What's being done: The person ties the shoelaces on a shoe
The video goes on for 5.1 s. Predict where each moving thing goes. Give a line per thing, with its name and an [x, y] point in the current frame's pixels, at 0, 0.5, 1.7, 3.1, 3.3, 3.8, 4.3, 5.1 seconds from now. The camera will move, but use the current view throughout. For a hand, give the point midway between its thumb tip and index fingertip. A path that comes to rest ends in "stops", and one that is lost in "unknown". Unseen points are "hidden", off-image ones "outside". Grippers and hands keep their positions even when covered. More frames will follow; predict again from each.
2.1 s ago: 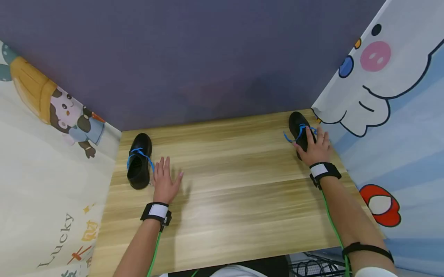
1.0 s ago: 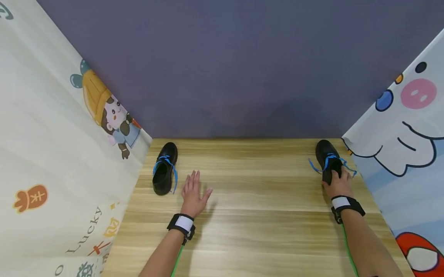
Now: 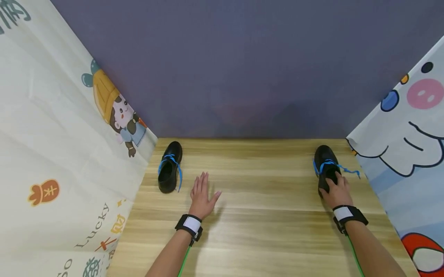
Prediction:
black leather shoe: [327, 168] [311, 176] [269, 195] [255, 204] stops
blue shoelace: [328, 164] [312, 169] [270, 188] [255, 194] stops
left hand: [215, 184] [224, 191] [239, 196] [254, 196] [253, 198] [251, 207] [249, 203] [243, 201]
right hand: [329, 186] [312, 195] [271, 222] [267, 194] [265, 195] [265, 203] [266, 204] [273, 201]

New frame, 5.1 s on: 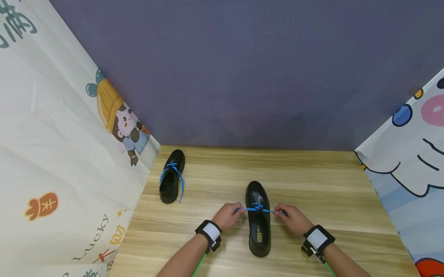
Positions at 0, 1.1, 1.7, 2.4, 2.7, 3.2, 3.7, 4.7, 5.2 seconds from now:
left hand: [246, 214] [241, 216] [243, 210] [240, 198] [242, 193] [249, 197] [254, 197] [260, 197] [260, 197]
right hand: [277, 215] [285, 219] [287, 215] [286, 201] [288, 196] [284, 195] [276, 194] [262, 198] [266, 198]

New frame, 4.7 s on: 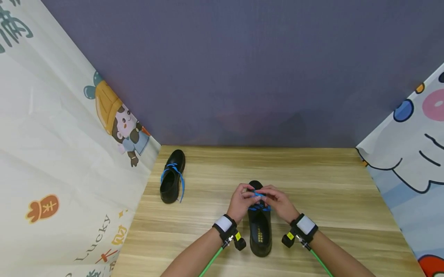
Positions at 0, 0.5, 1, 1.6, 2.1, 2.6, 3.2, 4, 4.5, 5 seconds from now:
left hand: [259, 194] [260, 195] [260, 198] [260, 196] [260, 197] [262, 198] [262, 199] [254, 196] [246, 198] [237, 200]
right hand: [262, 196] [266, 195] [268, 193] [264, 198] [264, 202] [263, 203] [264, 201] [270, 202] [279, 204] [296, 205]

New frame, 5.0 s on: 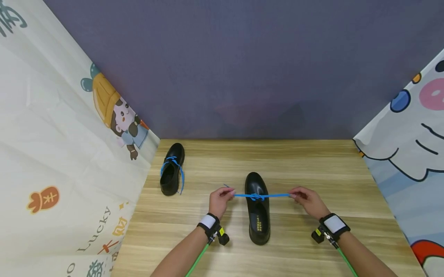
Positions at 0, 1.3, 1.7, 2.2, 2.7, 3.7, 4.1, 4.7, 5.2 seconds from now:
left hand: [236, 191] [220, 195] [222, 197] [236, 196] [252, 207] [244, 206] [242, 204] [241, 204] [245, 203]
right hand: [294, 196] [313, 200] [310, 201] [288, 196] [269, 203] [278, 205] [280, 205] stops

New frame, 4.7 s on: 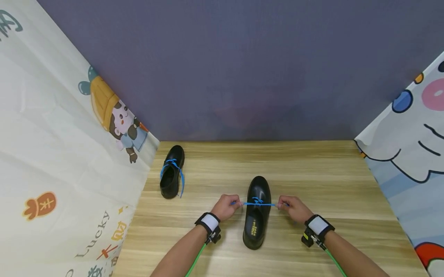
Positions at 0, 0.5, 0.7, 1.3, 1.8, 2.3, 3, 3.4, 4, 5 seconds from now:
left hand: [242, 207] [246, 206] [245, 210] [244, 209] [246, 210] [246, 208] [252, 196] [255, 197] [255, 193] [246, 197]
right hand: [281, 210] [284, 208] [285, 212] [279, 223] [277, 215] [275, 210] [269, 195] [261, 197] [262, 195] [269, 195]

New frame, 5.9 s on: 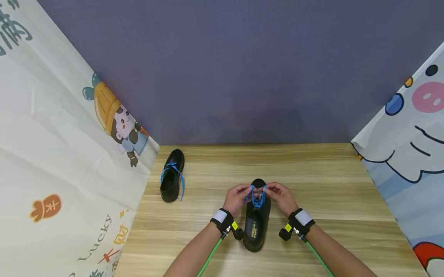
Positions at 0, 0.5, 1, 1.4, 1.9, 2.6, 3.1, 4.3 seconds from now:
left hand: [256, 189] [258, 194] [261, 199] [262, 199] [259, 196] [260, 196] [259, 196] [257, 197]
right hand: [267, 190] [264, 189] [262, 190] [259, 189] [261, 194] [262, 193] [262, 193] [261, 197]

